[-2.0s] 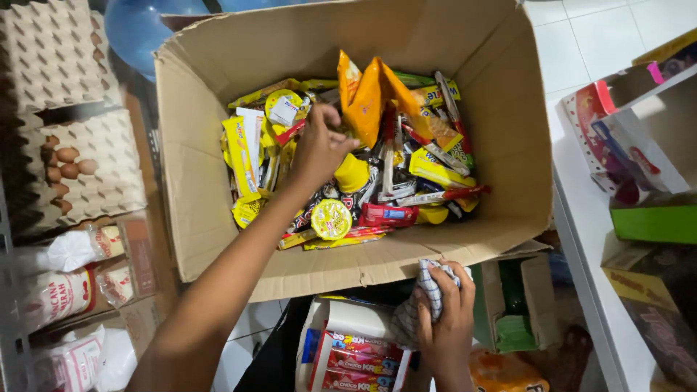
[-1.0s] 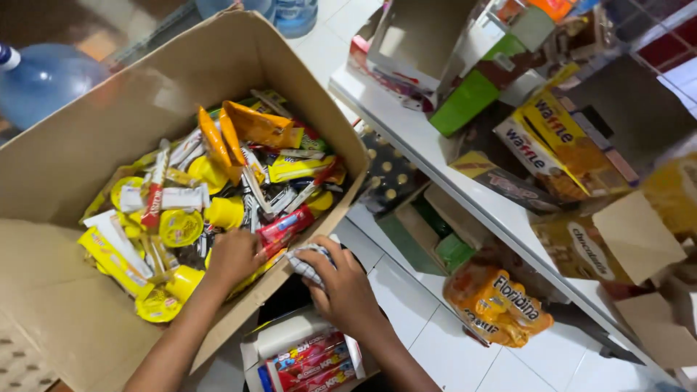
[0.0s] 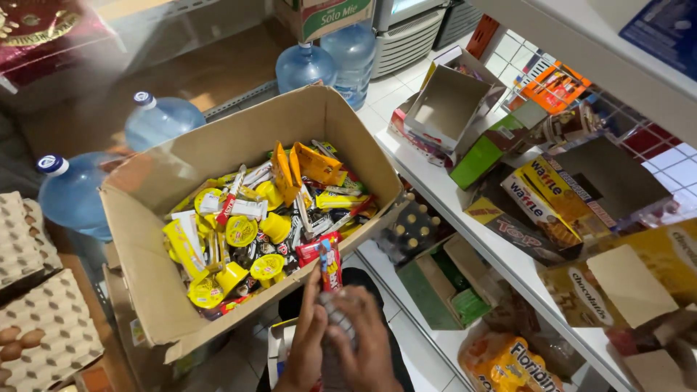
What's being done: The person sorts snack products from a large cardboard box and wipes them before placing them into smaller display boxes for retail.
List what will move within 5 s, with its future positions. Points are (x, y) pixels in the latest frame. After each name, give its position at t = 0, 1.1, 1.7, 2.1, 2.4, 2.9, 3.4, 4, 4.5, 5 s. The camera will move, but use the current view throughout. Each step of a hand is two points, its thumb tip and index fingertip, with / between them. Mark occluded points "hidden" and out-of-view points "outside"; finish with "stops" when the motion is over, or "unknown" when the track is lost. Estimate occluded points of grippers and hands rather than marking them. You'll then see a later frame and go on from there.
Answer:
checkered cloth: (340, 318) (358, 336) (314, 364) (317, 363) (358, 320) (349, 330) (349, 355) (363, 345) (340, 362) (327, 360)
slim red Choco Kress bar: (330, 267) (335, 334) (298, 313) (298, 316) (333, 341) (324, 327) (323, 328) (332, 351) (322, 347) (303, 330)
left hand: (323, 308)/(322, 270) (337, 336)/(338, 304) (288, 322)/(294, 290) (290, 321)/(287, 288) (322, 327)/(327, 297) (311, 317)/(316, 290) (307, 321)/(315, 297) (319, 329)/(331, 311) (312, 328)/(318, 309) (287, 320)/(298, 305)
right hand: (330, 326)/(338, 298) (347, 320)/(356, 296) (307, 360)/(296, 328) (307, 358)/(296, 328) (347, 318)/(343, 290) (337, 335)/(330, 305) (343, 361)/(332, 330) (353, 347)/(347, 316) (335, 361)/(327, 330) (328, 381)/(312, 354)

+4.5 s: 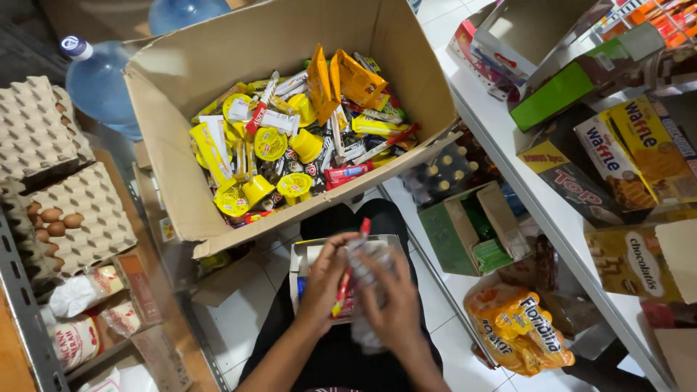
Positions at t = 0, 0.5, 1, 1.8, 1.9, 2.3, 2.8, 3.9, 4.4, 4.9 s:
checkered cloth: (368, 285) (355, 282) (348, 294) (375, 266) (373, 273) (370, 289) (369, 270) (369, 250) (353, 268) (351, 277)
slim red Choco Kress bar: (350, 269) (332, 251) (330, 253) (347, 267) (345, 264) (336, 260) (346, 262) (346, 238) (332, 215) (334, 218)
left hand: (341, 251)/(348, 234) (318, 239)/(329, 227) (316, 236)/(330, 226) (339, 242)/(349, 231) (336, 239)/(348, 229) (318, 233)/(330, 223) (336, 236)/(347, 230) (337, 212)/(344, 203) (323, 195)/(331, 187) (326, 197)/(334, 188)
right hand: (362, 284)/(358, 254) (353, 300)/(341, 274) (351, 312)/(338, 285) (367, 261)/(367, 231) (364, 268)/(362, 239) (360, 284)/(357, 254) (362, 263)/(362, 235) (359, 241)/(358, 214) (346, 260)/(344, 232) (347, 268)/(343, 240)

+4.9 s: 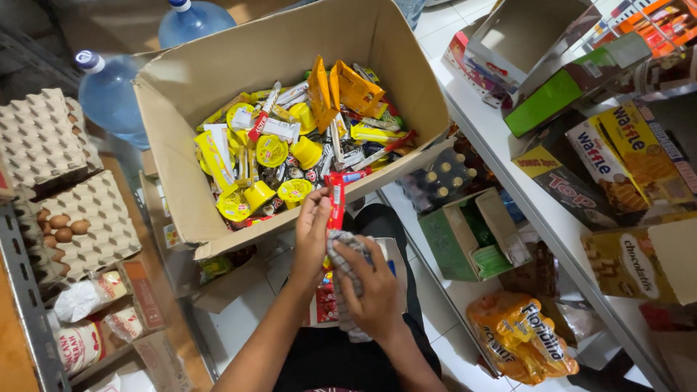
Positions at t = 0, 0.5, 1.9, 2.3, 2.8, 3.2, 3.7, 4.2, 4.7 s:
checkered cloth: (350, 278) (361, 267) (352, 283) (377, 270) (371, 261) (347, 281) (362, 273) (369, 270) (318, 277)
slim red Choco Kress bar: (334, 221) (343, 224) (336, 228) (350, 248) (347, 254) (336, 241) (342, 248) (348, 246) (356, 173)
left hand: (326, 201)/(334, 192) (334, 206)/(344, 199) (324, 209)/(336, 201) (338, 223)/(352, 218) (341, 224)/(355, 219) (328, 215)/(343, 209) (340, 225)/(347, 209) (343, 222)/(348, 209) (357, 145)/(361, 142)
right hand: (345, 269)/(341, 241) (354, 269)/(351, 239) (352, 292)/(342, 263) (369, 263)/(367, 234) (362, 259)/(361, 231) (342, 281)/(341, 253) (356, 261)/(360, 231) (360, 259)/(364, 231) (346, 286)/(327, 272)

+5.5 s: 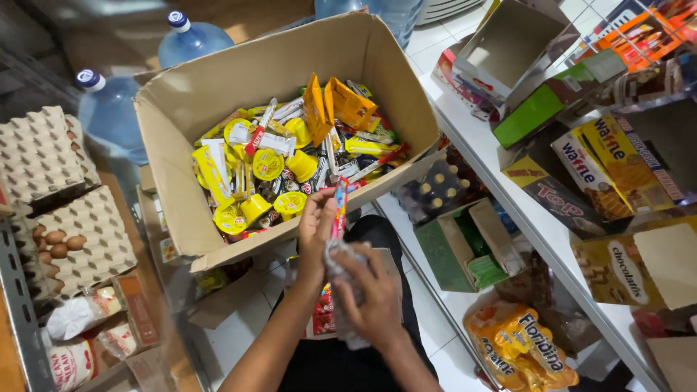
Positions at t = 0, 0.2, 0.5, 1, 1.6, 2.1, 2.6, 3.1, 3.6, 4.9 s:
checkered cloth: (345, 283) (365, 264) (362, 274) (345, 302) (336, 300) (350, 302) (358, 273) (371, 263) (412, 281) (385, 287)
slim red Choco Kress bar: (338, 221) (348, 238) (344, 239) (334, 261) (321, 246) (338, 257) (344, 258) (346, 261) (345, 276) (346, 283)
left hand: (334, 204)/(339, 196) (342, 215)/(349, 208) (338, 219)/(349, 215) (330, 242)/(331, 225) (311, 227)/(316, 213) (330, 236)/(333, 227) (343, 242)/(351, 230) (341, 242)/(348, 233) (350, 278)/(356, 268) (350, 303)/(363, 285)
right hand: (344, 273)/(343, 249) (359, 255)/(361, 231) (357, 268)/(359, 243) (341, 285)/(344, 260) (331, 295)/(329, 269) (349, 282)/(352, 257) (354, 268)/(357, 244) (363, 254)/(366, 229) (415, 260)/(419, 237) (373, 268)/(374, 245)

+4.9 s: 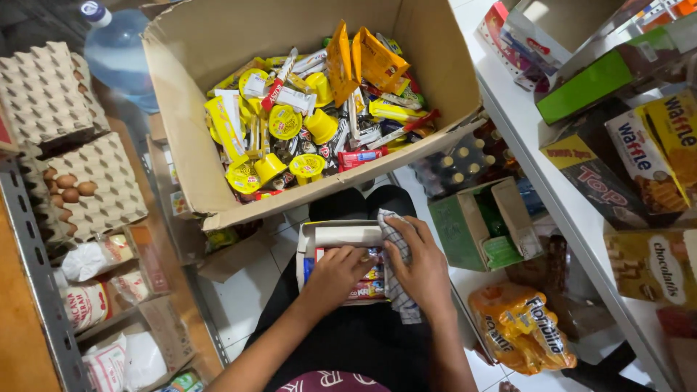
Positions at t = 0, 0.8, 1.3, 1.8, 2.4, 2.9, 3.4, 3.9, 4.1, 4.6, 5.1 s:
checkered cloth: (401, 264) (404, 264) (399, 211) (322, 108) (377, 100) (375, 122) (406, 119) (417, 122) (423, 125) (436, 183) (394, 221)
wide red snack pack: (362, 158) (362, 158) (362, 158) (362, 158) (362, 158) (362, 158) (362, 158) (359, 156) (355, 148) (320, 120) (368, 208)
left hand: (360, 274)/(376, 258) (356, 270)/(369, 258) (352, 232)/(366, 219) (329, 109)/(325, 85) (278, 109)/(285, 94) (284, 107)/(288, 90) (334, 150)/(346, 144) (346, 162)/(352, 156) (340, 156)/(349, 147) (299, 145)/(300, 123) (359, 208)/(365, 200)
right hand: (389, 243)/(392, 218) (391, 266)/(407, 233) (386, 222)/(403, 190) (316, 137)/(313, 102) (369, 97)/(384, 69) (373, 101)/(390, 79) (414, 93)/(432, 78) (425, 100)/(442, 85) (431, 105)/(450, 89) (443, 166)/(466, 151) (388, 210)/(401, 184)

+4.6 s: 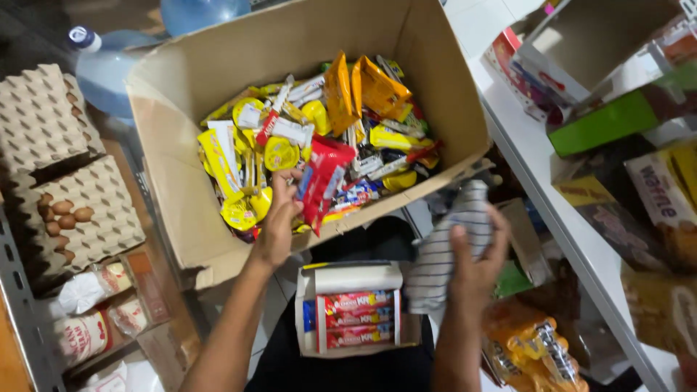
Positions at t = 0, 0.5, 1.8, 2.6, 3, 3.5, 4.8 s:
checkered cloth: (449, 245) (403, 291) (379, 316) (366, 284) (392, 314) (377, 296) (383, 331)
wide red snack pack: (323, 180) (375, 275) (370, 277) (341, 278) (360, 306) (345, 304) (353, 309)
left hand: (302, 202)/(303, 176) (365, 273)/(372, 257) (343, 268)/(353, 246) (327, 261)/(333, 237) (364, 272)/(379, 272) (331, 258)/(357, 246) (341, 281)/(346, 263)
right hand: (456, 228)/(480, 211) (396, 278)/(411, 252) (371, 318)/(378, 292) (362, 296)/(371, 272) (380, 308)/(393, 285) (364, 300)/(377, 275) (372, 326)/(381, 295)

